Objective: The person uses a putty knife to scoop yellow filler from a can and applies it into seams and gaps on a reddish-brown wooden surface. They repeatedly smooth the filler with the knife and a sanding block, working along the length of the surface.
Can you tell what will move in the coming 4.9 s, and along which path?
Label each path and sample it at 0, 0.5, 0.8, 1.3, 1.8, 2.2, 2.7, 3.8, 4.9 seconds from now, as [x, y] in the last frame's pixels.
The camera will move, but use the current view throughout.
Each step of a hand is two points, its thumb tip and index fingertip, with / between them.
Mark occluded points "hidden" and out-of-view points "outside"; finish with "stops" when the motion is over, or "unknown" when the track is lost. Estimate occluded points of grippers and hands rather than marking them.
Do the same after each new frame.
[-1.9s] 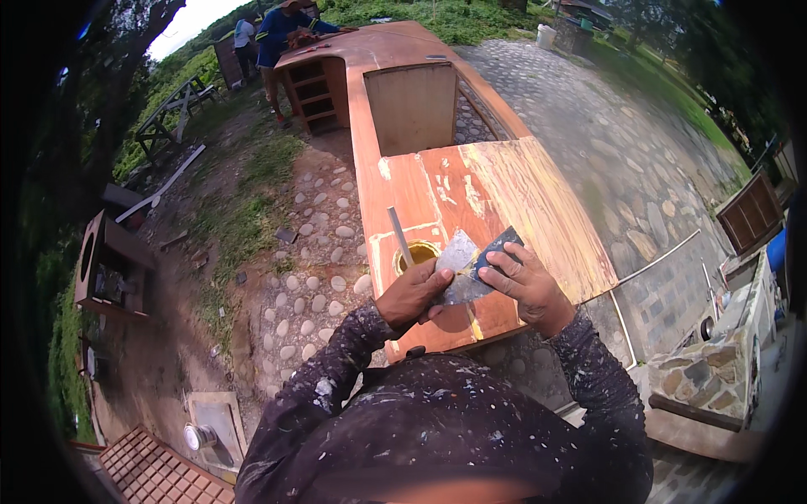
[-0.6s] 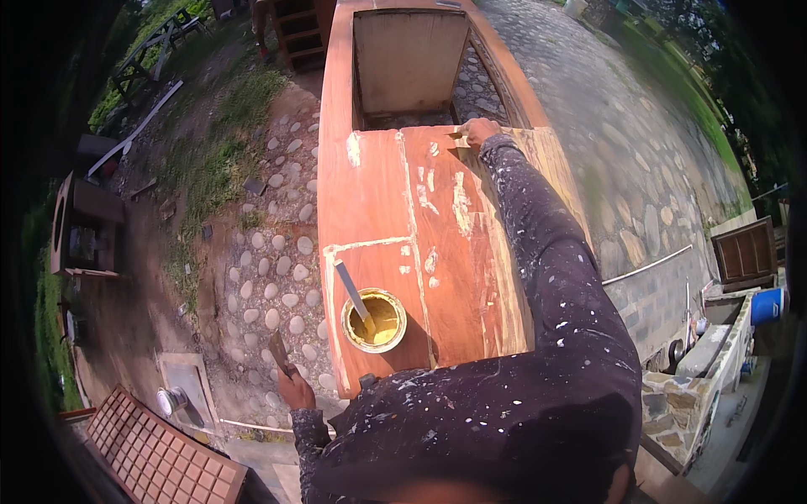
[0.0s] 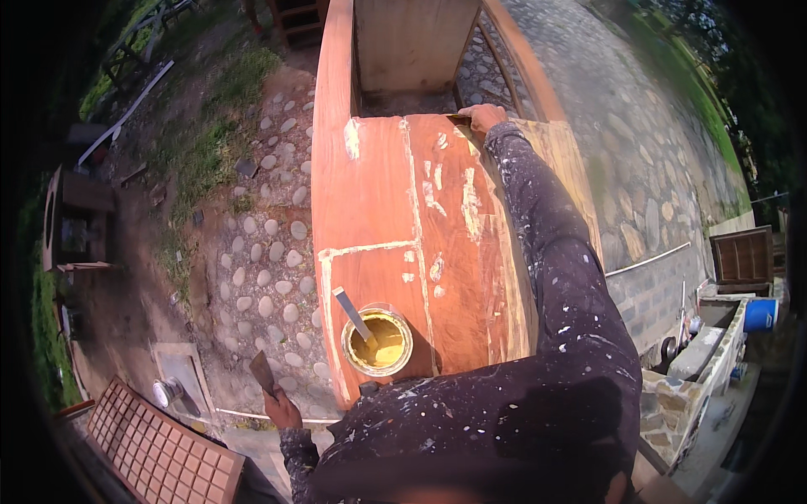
putty knife with black handle: [265, 377] [267, 364] [259, 361] [258, 381] [247, 356] [410, 391] [439, 409] [289, 405] [276, 399]
flat rectangular metal scraper: [460, 120] [484, 187] [499, 245] [457, 119] [482, 254] [544, 368] [537, 394] [475, 249] [481, 261]
left hand: [275, 384]/[271, 378] [278, 374]/[279, 369] [271, 371]/[269, 365] [270, 388]/[269, 382] [250, 369]/[252, 352] [394, 405]/[396, 385] [426, 428]/[434, 399] [297, 425]/[291, 409] [282, 421]/[280, 406]
right hand: [474, 120]/[459, 114] [496, 196]/[491, 191] [512, 252]/[506, 240] [469, 131]/[459, 121] [500, 265]/[479, 252] [543, 381]/[534, 380] [543, 404]/[539, 398] [486, 257]/[474, 248] [492, 274]/[482, 258]

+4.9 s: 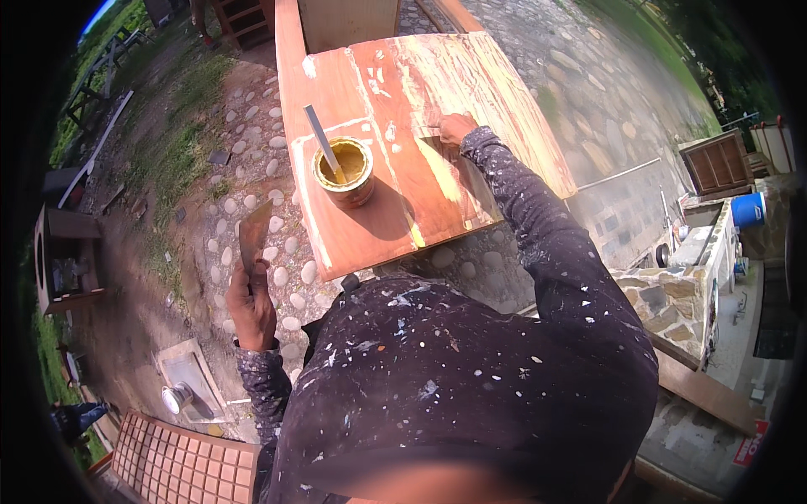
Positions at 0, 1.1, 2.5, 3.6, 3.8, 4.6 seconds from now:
putty knife with black handle: [253, 242] [294, 226] [326, 213] [240, 131] [302, 124] [262, 342]
flat rectangular metal scraper: [431, 132] [482, 238] [500, 237] [347, 154] [344, 152] [389, 40]
left hand: [259, 267]/[258, 256] [291, 243]/[299, 235] [318, 221]/[326, 226] [249, 164]/[253, 147] [282, 165]/[282, 122] [269, 353]/[261, 347]
right hand: [444, 140]/[432, 131] [485, 252]/[472, 231] [502, 245]/[500, 225] [376, 140]/[355, 118] [368, 123]/[340, 114] [392, 40]/[385, 39]

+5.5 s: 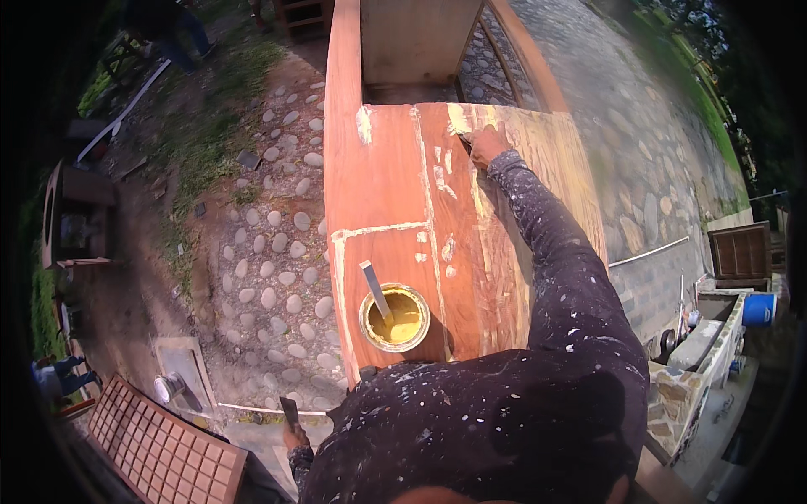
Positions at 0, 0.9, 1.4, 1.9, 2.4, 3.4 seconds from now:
putty knife with black handle: [290, 413] [291, 405] [284, 414] [276, 385] [279, 400] [397, 365]
flat rectangular metal scraper: [468, 144] [485, 183] [457, 106] [478, 220] [465, 170] [497, 340]
left hand: [296, 423]/[294, 418] [297, 416]/[296, 412] [290, 423]/[289, 420] [282, 396]/[282, 395] [285, 404]/[287, 408] [385, 377]/[380, 380]
right hand: [476, 149]/[468, 139] [477, 189]/[481, 183] [458, 116]/[456, 114] [471, 229]/[474, 224] [475, 182]/[469, 179] [502, 349]/[475, 345]

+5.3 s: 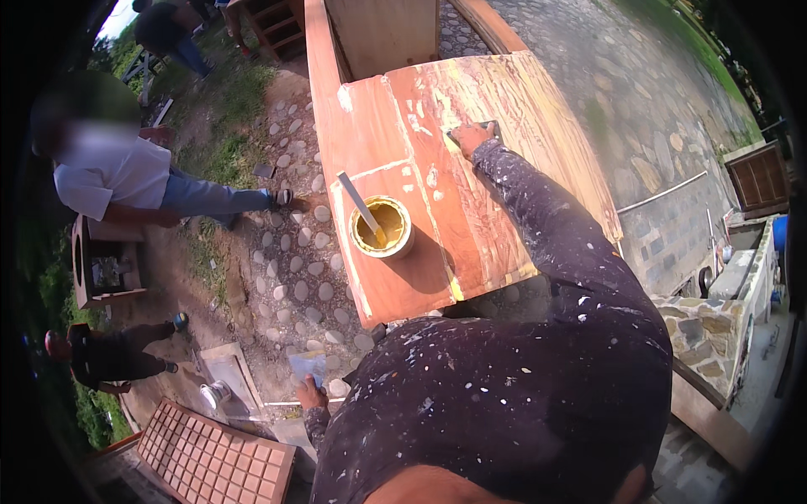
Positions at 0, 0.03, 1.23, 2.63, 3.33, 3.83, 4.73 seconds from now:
putty knife with black handle: [309, 372] [309, 375] [329, 263] [349, 265] [357, 317] [372, 250] [327, 217]
flat rectangular metal scraper: [475, 134] [481, 139] [366, 260] [409, 254] [422, 211] [448, 253] [416, 223]
left hand: [306, 371]/[313, 382] [306, 375]/[313, 385] [329, 284]/[341, 294] [352, 268]/[359, 275] [365, 278]/[367, 304] [357, 251]/[360, 278] [342, 218]/[349, 226]
right hand: [461, 138]/[458, 135] [468, 143]/[462, 138] [398, 281]/[363, 287] [395, 279]/[384, 263] [416, 194]/[415, 190] [440, 242]/[430, 232] [429, 204]/[416, 205]

